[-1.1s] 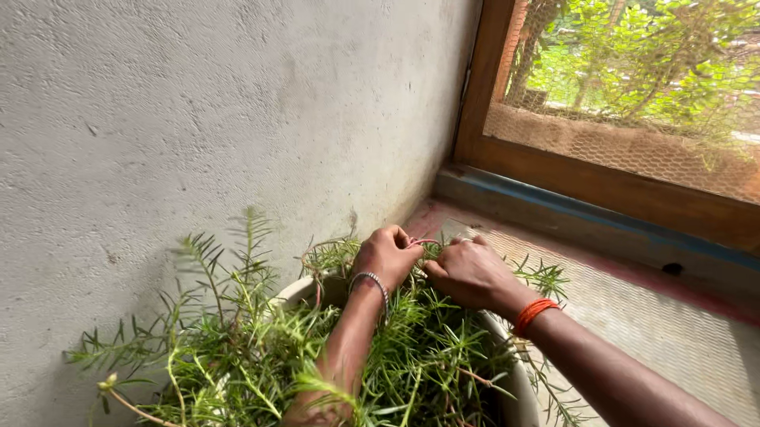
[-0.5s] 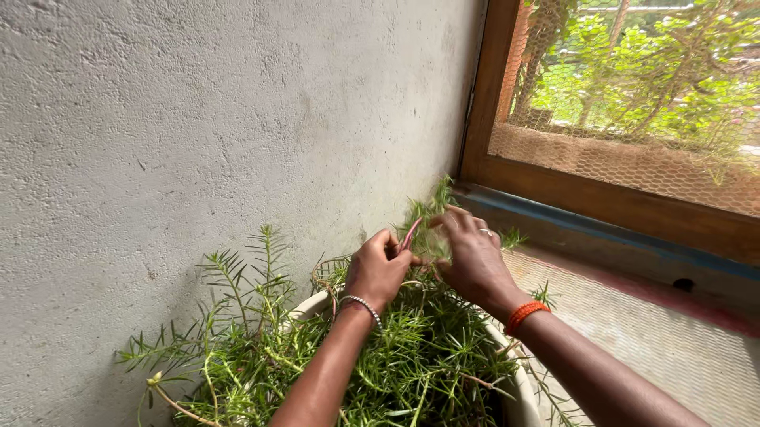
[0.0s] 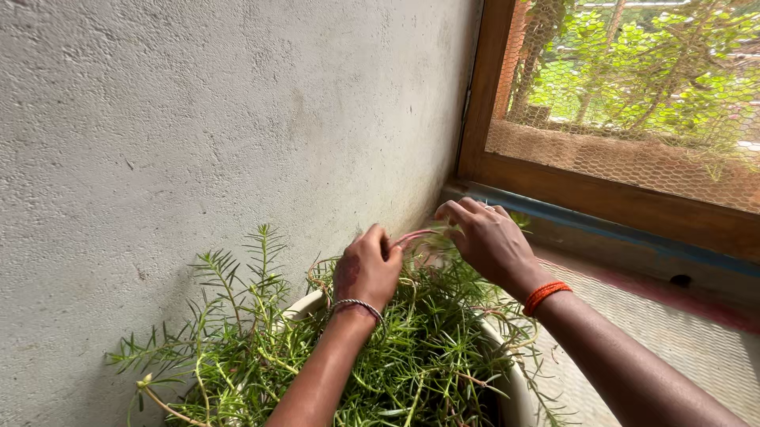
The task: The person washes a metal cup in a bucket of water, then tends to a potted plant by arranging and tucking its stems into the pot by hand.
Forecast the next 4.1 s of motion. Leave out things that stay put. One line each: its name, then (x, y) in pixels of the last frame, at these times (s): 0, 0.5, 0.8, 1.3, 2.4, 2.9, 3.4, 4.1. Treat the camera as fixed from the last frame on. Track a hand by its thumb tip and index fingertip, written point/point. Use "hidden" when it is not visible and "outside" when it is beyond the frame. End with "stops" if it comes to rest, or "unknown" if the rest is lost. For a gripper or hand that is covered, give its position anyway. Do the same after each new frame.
reddish plant stem with narrow green leaves: (418, 235) (389, 258) stops
left hand: (398, 247)/(389, 249) (358, 261)/(360, 245) (429, 287)/(430, 275) (441, 300)/(449, 291) (472, 408)/(436, 345) (457, 393)/(452, 380) (438, 373)/(430, 350) (405, 413)/(377, 361)
right hand: (444, 234)/(444, 219) (446, 245)/(435, 236) (483, 309)/(465, 280) (527, 329)/(497, 284) (564, 349)/(535, 374) (519, 339)/(494, 326) (516, 357)/(511, 352) (467, 372)/(428, 328)

